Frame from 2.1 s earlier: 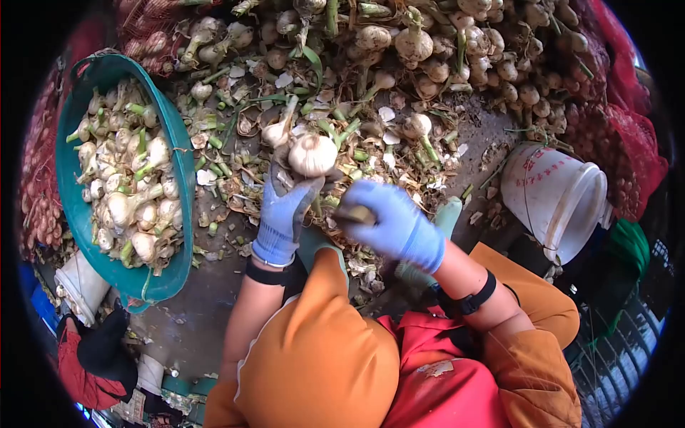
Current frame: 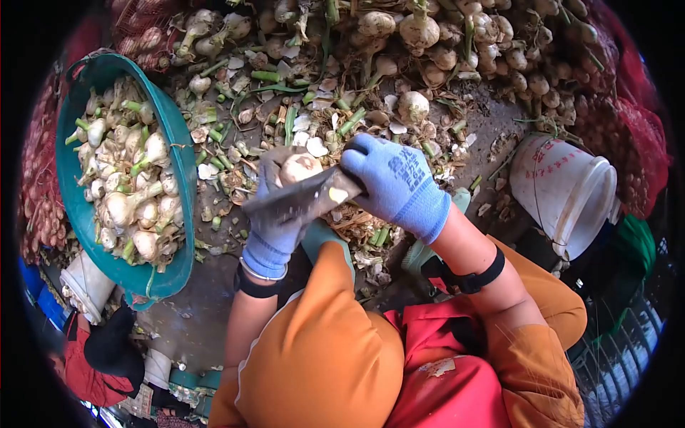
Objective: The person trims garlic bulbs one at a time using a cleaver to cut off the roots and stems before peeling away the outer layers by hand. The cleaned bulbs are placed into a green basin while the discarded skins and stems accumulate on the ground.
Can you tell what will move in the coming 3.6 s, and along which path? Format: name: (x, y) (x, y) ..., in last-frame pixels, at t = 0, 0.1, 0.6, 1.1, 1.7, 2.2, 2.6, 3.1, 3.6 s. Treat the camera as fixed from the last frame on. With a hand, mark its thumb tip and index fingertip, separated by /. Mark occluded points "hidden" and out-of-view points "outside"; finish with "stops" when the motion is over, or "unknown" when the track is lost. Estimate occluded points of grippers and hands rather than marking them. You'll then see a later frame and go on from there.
cleaver: (303, 199) (300, 208) (343, 114) (387, 125) (379, 99) (323, 179) (336, 120) (340, 127) (301, 158)
garlic bulb: (413, 106) (413, 106) (413, 106) (394, 106) (352, 130) (313, 156) (340, 221) (273, 179) hidden
left hand: (325, 196)/(300, 157) (344, 206)/(300, 158) (325, 182)/(308, 147) (267, 148)/(302, 139) (303, 167)/(310, 153) (342, 195)/(308, 145) (359, 238)/(343, 178) (291, 169)/(276, 140) (297, 162)/(306, 142)
right hand: (350, 188)/(349, 165) (349, 191)/(348, 167) (337, 168)/(337, 159) (381, 154)/(387, 141) (401, 124)/(410, 111) (355, 178)/(359, 154) (367, 148)/(376, 135) (366, 151)/(370, 139) (328, 168)/(337, 155)

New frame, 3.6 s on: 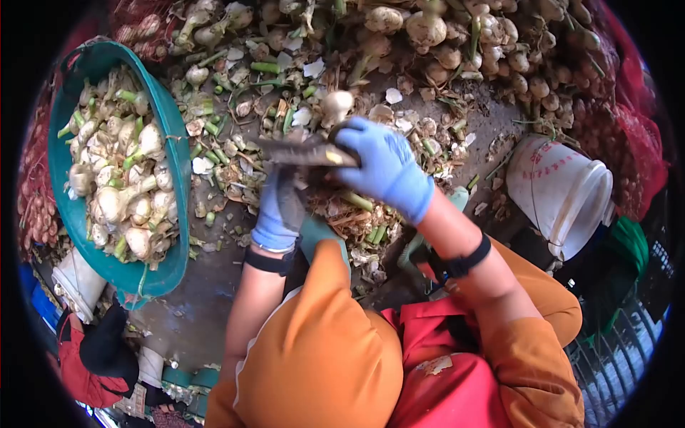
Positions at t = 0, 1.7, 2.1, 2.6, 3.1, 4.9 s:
cleaver: (303, 153) (312, 157) (295, 203) (357, 80) (517, 30) (383, 41)
garlic bulb: (337, 104) (283, 143) (295, 163) (329, 158) (100, 230) hidden
garlic bulb: (426, 29) (426, 29) (426, 29) (426, 29) (426, 29) (75, 244)
left hand: (299, 157)/(308, 136) (299, 163)/(287, 133) (330, 194)/(283, 141) (341, 198)/(311, 133) (122, 199)/(143, 148) (115, 202)/(142, 129)
right hand: (331, 164)/(340, 151) (328, 186)/(329, 173) (351, 174)/(347, 151) (361, 130)/(358, 133) (429, 56)/(431, 55) (399, 63)/(408, 56)

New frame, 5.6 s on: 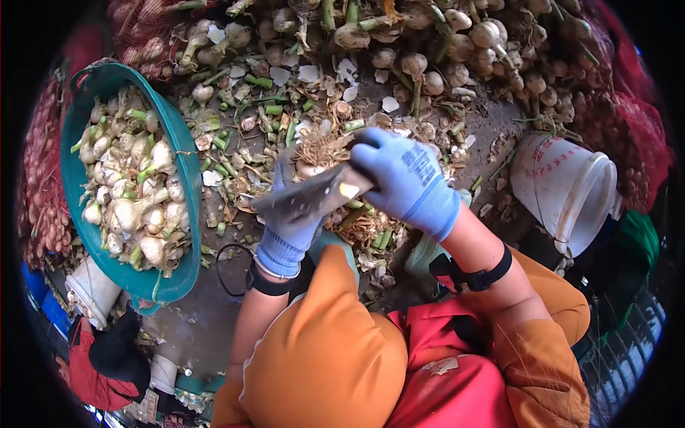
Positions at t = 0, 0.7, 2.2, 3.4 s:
cleaver: (308, 197) (622, 160) (375, 93) (306, 203)
garlic bulb: (414, 64) (414, 64) (337, 178) hidden
garlic bulb: (384, 58) (384, 58) (384, 58) (307, 165)
left hand: (326, 186)/(322, 156) (379, 159)/(372, 118) (365, 204)/(325, 144) (333, 185)/(308, 147)
right hand: (357, 177)/(357, 154) (609, 189)/(615, 172) (376, 139)/(375, 141) (354, 179)/(354, 157)

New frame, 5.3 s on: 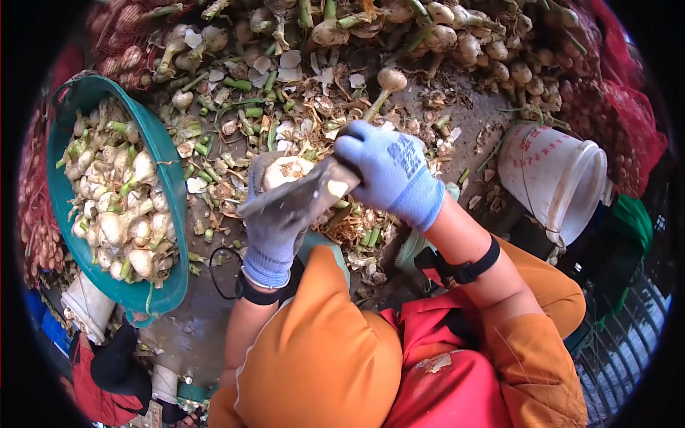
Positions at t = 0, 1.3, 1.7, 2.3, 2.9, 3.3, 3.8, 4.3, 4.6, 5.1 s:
cleaver: (296, 201) (309, 161) (353, 117) (362, 75) (294, 187) (285, 216) (285, 202) (336, 100) (283, 215) (340, 95)
garlic bulb: (392, 79) (298, 141) (328, 198) (72, 275) hidden hidden hidden hidden hidden hidden
garlic bulb: hidden hidden hidden hidden (292, 163) (286, 178) (290, 166) (300, 172) (293, 170) (306, 179)
left hand: (313, 196)/(289, 162) (320, 182)/(292, 132) (348, 201)/(325, 156) (103, 218)/(112, 162) (318, 182)/(298, 151) (330, 206)/(287, 161) (326, 188)/(285, 151) (334, 193)/(291, 148) (324, 191)/(284, 150) (332, 207)/(303, 154)
right hand: (344, 174)/(345, 152) (358, 159)/(358, 135) (373, 125)/(377, 118) (377, 90)/(381, 77) (345, 178)/(348, 156) (334, 189)/(325, 165) (337, 188)/(336, 167) (345, 154)/(343, 157) (335, 191)/(333, 169) (345, 144)/(350, 145)

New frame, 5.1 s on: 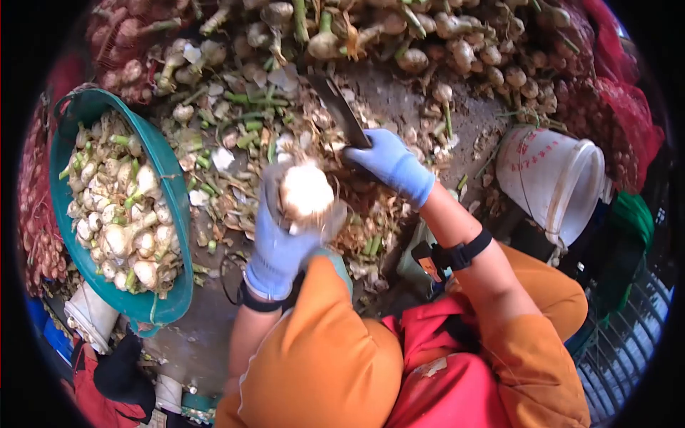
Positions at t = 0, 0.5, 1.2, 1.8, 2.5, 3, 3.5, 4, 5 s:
cleaver: (337, 107) (420, 98) (301, 196) (348, 91) (300, 195) (284, 222) (325, 96) (291, 83) (343, 94)
garlic bulb: (306, 192) (114, 237) hidden hidden hidden hidden hidden hidden hidden
garlic bulb: (442, 93) (442, 93) (305, 171) (309, 168) hidden hidden hidden hidden hidden
garlic bulb: (323, 45) (323, 45) (323, 45) (323, 45) (293, 153) (289, 180) (314, 173) (101, 266) hidden
garlic bulb: hidden hidden hidden hidden (347, 84) (347, 84) (347, 84) (347, 84) (316, 210)
left hand: (332, 218)/(302, 167) (111, 235)/(118, 183) (326, 191)/(306, 160) (338, 181)/(299, 137) (290, 185)/(288, 162) (323, 210)/(279, 166) (334, 204)/(289, 151) (115, 225)/(130, 184) (345, 228)/(313, 175)
right hand: (343, 155)/(348, 156) (430, 134)/(433, 128) (352, 189)/(351, 168) (329, 156)/(322, 155) (321, 201)/(322, 184) (332, 196)/(328, 174) (324, 148)/(327, 156) (313, 120)/(314, 104) (346, 136)/(352, 139)

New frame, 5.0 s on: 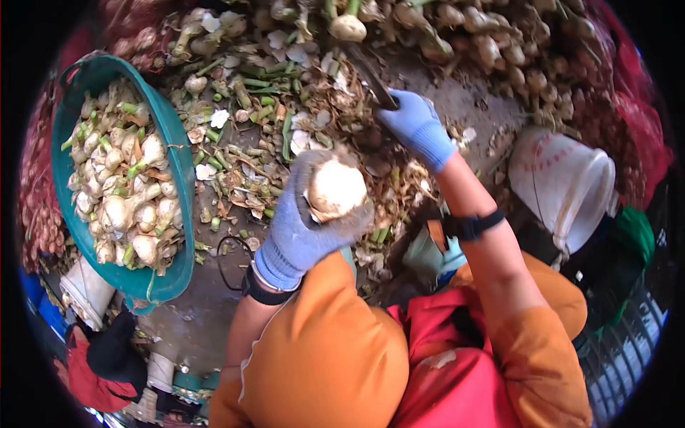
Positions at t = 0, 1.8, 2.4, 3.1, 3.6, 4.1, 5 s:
cleaver: (367, 75) (349, 120) (333, 49) (305, 195) (374, 66) (401, 63) (300, 137)
garlic bulb: (348, 28) (321, 195) (81, 204) hidden hidden hidden hidden
garlic bulb: hidden hidden hidden (309, 153) (342, 158) (67, 212) hidden
garlic bulb: hidden hidden hidden (398, 61) hidden hidden (335, 180)
left hand: (362, 211)/(334, 153) (343, 223)/(316, 159) (109, 202)/(120, 149) (347, 185)/(308, 136) (373, 191)/(329, 122) (98, 202)/(114, 145) (345, 189)/(321, 153)
right hand: (366, 118)/(372, 122) (366, 139)/(370, 133) (373, 65)/(372, 51) (363, 178)/(360, 149) (367, 118)/(366, 123) (400, 73)/(400, 56) (358, 141)/(362, 126)

